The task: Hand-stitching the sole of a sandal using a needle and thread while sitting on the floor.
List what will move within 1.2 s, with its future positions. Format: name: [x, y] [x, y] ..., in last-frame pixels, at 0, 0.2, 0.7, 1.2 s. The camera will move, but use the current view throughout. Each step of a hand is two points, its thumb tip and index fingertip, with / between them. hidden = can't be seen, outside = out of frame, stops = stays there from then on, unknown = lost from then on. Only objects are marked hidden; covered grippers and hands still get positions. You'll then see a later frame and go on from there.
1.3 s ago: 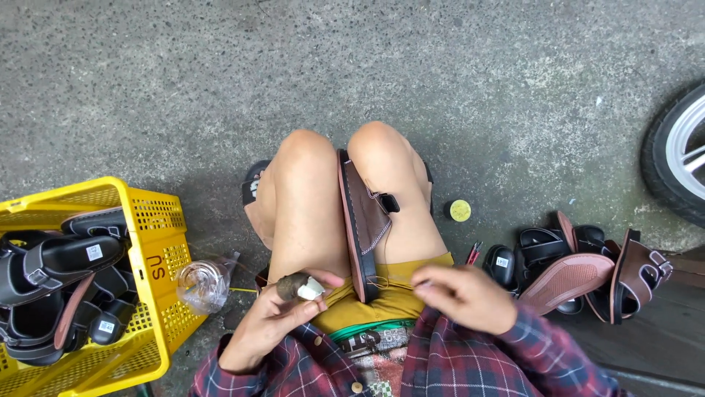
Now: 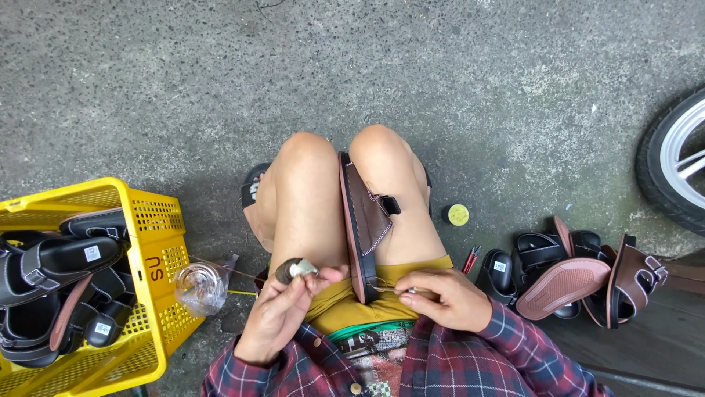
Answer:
stitching awl needle: [405, 291] [406, 289] [409, 283] [398, 257]
brown stitching thread: [386, 287] [401, 284] [386, 285] [243, 200]
left hand: [304, 281]/[317, 290] [309, 258]/[322, 268] [327, 185]/[335, 209] [287, 123]/[296, 142]
right hand: [409, 299]/[401, 292] [480, 241]/[469, 233] [399, 294]/[399, 292] [385, 272]/[384, 266]

